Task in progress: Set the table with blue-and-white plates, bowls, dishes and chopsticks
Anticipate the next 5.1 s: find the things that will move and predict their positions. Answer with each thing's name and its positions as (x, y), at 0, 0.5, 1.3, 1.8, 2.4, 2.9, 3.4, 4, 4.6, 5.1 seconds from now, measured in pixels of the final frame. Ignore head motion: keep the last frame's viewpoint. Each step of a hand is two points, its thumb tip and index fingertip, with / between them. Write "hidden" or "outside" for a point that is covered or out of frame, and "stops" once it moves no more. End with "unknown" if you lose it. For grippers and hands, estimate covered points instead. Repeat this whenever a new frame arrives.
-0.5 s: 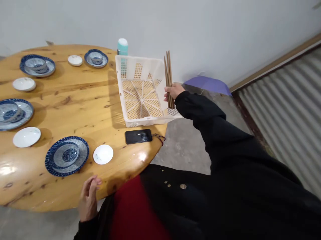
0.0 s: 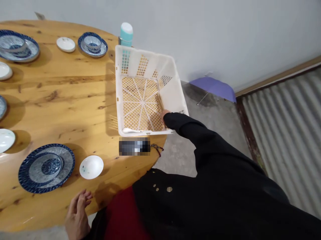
bundle of wooden chopsticks: (167, 103) (161, 111) stops
left hand: (83, 193)/(85, 191) (87, 185)/(89, 185) (87, 187)/(87, 186) (90, 199)/(94, 197) outside outside outside outside outside outside

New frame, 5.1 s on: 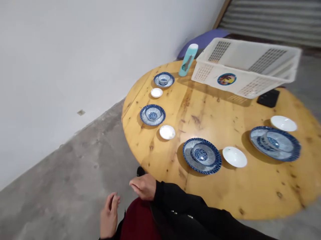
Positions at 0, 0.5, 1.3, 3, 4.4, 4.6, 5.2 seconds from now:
blue-and-white bowl: (164, 79) (164, 79) (164, 79) (170, 73) (157, 115) (156, 114) (132, 124)
left hand: (117, 196)/(118, 194) (123, 151)/(124, 154) (118, 109)/(119, 113) (164, 65)/(160, 69) (157, 104)/(159, 106) (154, 103)/(156, 107) (133, 114)/(135, 120)

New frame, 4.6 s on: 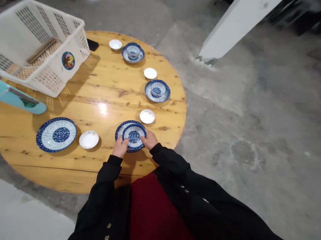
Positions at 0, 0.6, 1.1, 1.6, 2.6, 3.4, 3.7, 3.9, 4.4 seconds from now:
blue-and-white bowl: (134, 136) (174, 164) (244, 146) (230, 114) (168, 76) (164, 78) (165, 78) (173, 73) (197, 58)
blue-and-white bowl: (157, 90) (157, 90) (157, 90) (157, 90) (157, 90) (163, 91) (165, 91) (171, 87) hidden
left hand: (129, 138)/(131, 136) (159, 159)/(161, 154) (217, 146)/(215, 144) (210, 118)/(208, 121) (159, 88)/(155, 92) (157, 90)/(150, 94) (158, 87)/(154, 89) (165, 84)/(159, 85) (186, 72)/(180, 75)
right hand: (142, 136)/(139, 134) (174, 163)/(170, 162) (229, 148)/(226, 150) (220, 120)/(218, 123) (164, 79)/(162, 82) (161, 83)/(157, 83) (161, 85)/(155, 87) (169, 81)/(163, 84) (192, 68)/(184, 73)

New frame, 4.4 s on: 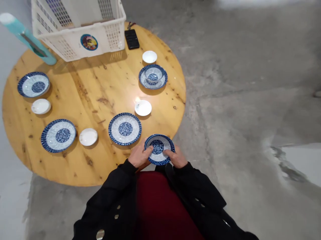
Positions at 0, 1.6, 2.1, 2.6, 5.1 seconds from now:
blue-and-white bowl: (159, 149) (187, 65) (154, 68) (153, 72) (194, 38)
left hand: (151, 146)/(152, 142) (180, 68)/(173, 68) (152, 71)/(151, 77) (151, 76)/(146, 83) (193, 36)/(181, 44)
right hand: (165, 151)/(158, 145) (191, 57)/(184, 64) (158, 60)/(157, 65) (156, 65)/(147, 65) (200, 30)/(187, 35)

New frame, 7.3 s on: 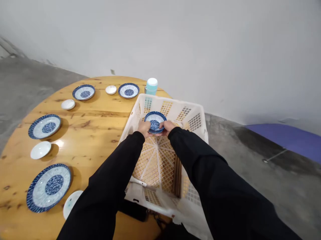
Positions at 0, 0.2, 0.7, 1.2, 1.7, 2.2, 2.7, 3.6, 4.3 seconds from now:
blue-and-white bowl: (155, 122) (154, 118) (152, 116) (152, 115) (152, 116) (155, 120) stops
left hand: (152, 123)/(150, 122) (152, 119)/(148, 117) (151, 118)/(148, 116) (151, 117)/(148, 116) (150, 117)/(147, 116) (162, 131)/(158, 134) outside outside outside
right hand: (157, 129)/(159, 124) (157, 124)/(158, 120) (155, 122)/(156, 118) (154, 122)/(156, 118) (153, 121)/(155, 118) (165, 119)/(166, 120) outside/(133, 239) outside outside

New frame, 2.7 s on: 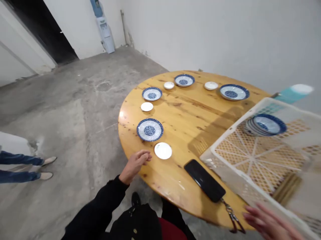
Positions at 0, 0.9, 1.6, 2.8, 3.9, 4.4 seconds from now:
left hand: (150, 154)/(151, 154) (99, 131)/(103, 135) (98, 91)/(100, 95) (138, 59)/(139, 61) (191, 50)/(190, 54) (235, 69)/(230, 69)
right hand: (228, 191)/(227, 190) (114, 134)/(115, 136) (108, 96)/(108, 98) (144, 63)/(144, 63) (172, 62)/(172, 64) (176, 64)/(173, 69)

